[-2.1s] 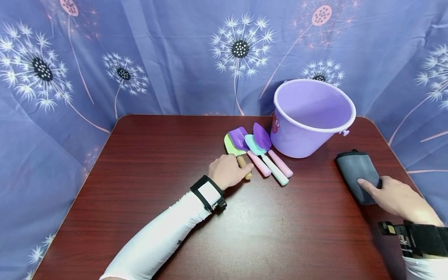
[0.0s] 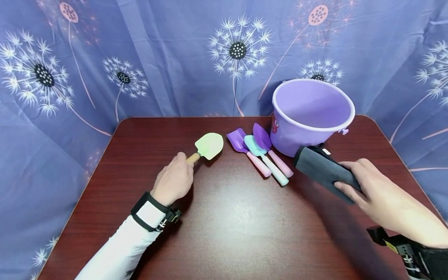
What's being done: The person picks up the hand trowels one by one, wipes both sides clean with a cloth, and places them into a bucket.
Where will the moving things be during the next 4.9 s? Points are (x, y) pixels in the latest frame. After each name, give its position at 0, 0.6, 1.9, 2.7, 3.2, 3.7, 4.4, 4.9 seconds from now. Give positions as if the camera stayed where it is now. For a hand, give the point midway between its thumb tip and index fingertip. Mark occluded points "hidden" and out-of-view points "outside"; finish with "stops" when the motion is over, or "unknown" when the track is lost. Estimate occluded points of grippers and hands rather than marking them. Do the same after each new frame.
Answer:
green trowel with wooden handle: (199, 154) (204, 136) (214, 138) (210, 131) (213, 134) (210, 137) (210, 132) hidden
gray cloth with black trim: (328, 173) (288, 138) (238, 128) (249, 118) (238, 127) (234, 131) (248, 121) (248, 122)
left hand: (191, 165) (192, 151) (202, 152) (196, 147) (200, 149) (201, 150) (196, 146) unknown
right hand: (339, 176) (302, 146) (267, 128) (276, 122) (265, 131) (262, 135) (276, 124) (275, 126)

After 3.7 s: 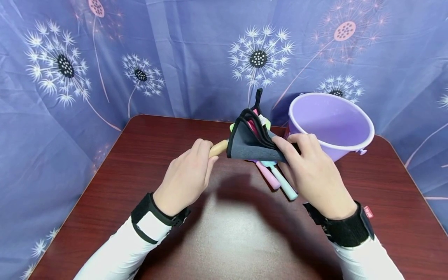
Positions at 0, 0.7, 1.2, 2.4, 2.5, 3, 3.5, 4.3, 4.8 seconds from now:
gray cloth with black trim: (255, 141) (271, 131) (271, 132) (252, 156) (253, 156) (262, 142) (269, 134) (258, 151) (261, 149)
right hand: (281, 147) (298, 137) (296, 138) (274, 155) (274, 154) (289, 142) (297, 139) (283, 146) (288, 144)

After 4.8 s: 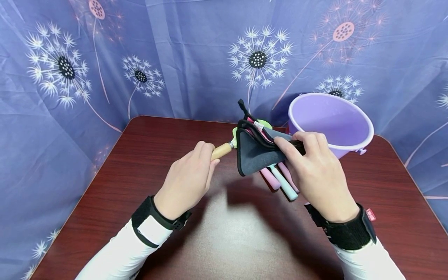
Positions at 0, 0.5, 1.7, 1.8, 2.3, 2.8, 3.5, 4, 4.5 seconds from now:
green trowel with wooden handle: (232, 145) (232, 143) (227, 139) (225, 138) (221, 137) (229, 150) (239, 154) stops
gray cloth with black trim: (260, 149) (265, 140) (256, 150) (254, 153) (253, 162) (258, 154) (273, 141) (282, 135) (270, 143)
left hand: (217, 157) (216, 157) (212, 152) (210, 152) (211, 151) (217, 161) (224, 171) (224, 170) (221, 167)
right hand: (288, 144) (293, 141) (278, 155) (274, 157) (276, 160) (282, 151) (300, 139) (307, 136) (295, 143)

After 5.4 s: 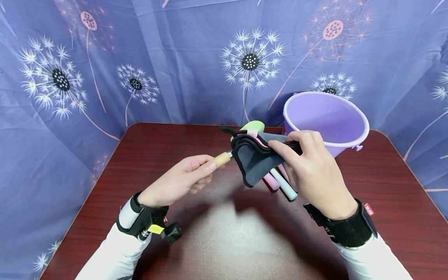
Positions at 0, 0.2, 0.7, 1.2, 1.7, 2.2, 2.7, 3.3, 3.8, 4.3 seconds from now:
gray cloth with black trim: (258, 156) (264, 153) (277, 143) (279, 139) (267, 148) (257, 157) (250, 166) (257, 164) (270, 155) (278, 149)
right hand: (282, 147) (289, 143) (303, 136) (303, 139) (289, 146) (279, 153) (271, 161) (279, 155) (289, 143) (299, 140)

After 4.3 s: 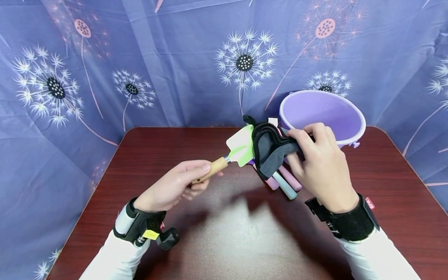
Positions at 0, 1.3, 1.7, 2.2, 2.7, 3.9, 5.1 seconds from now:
green trowel with wooden handle: (228, 159) (229, 162) (226, 162) (229, 158) (228, 161) (222, 164) (217, 140)
gray cloth with black trim: (273, 149) (252, 165) (249, 170) (257, 164) (266, 157) (271, 146) (254, 175)
left hand: (218, 172) (219, 177) (220, 174) (217, 171) (217, 173) (209, 176) (205, 153)
right hand: (294, 139) (269, 157) (267, 162) (276, 156) (283, 147) (292, 142) (271, 170)

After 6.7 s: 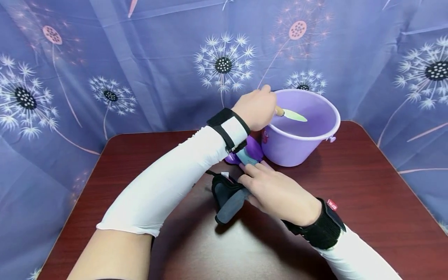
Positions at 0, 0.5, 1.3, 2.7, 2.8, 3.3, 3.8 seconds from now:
green trowel with wooden handle: (283, 112) (284, 129) hidden (310, 133) stops
gray cloth with black trim: (230, 198) (228, 201) (230, 202) (250, 149) (252, 143) (251, 138) (251, 140)
left hand: (278, 107) (281, 123) (286, 129) (207, 115) (206, 125) (241, 167) (257, 176)
right hand: (248, 190) (249, 194) (249, 194) (271, 152) (274, 148) (275, 144) (272, 146)

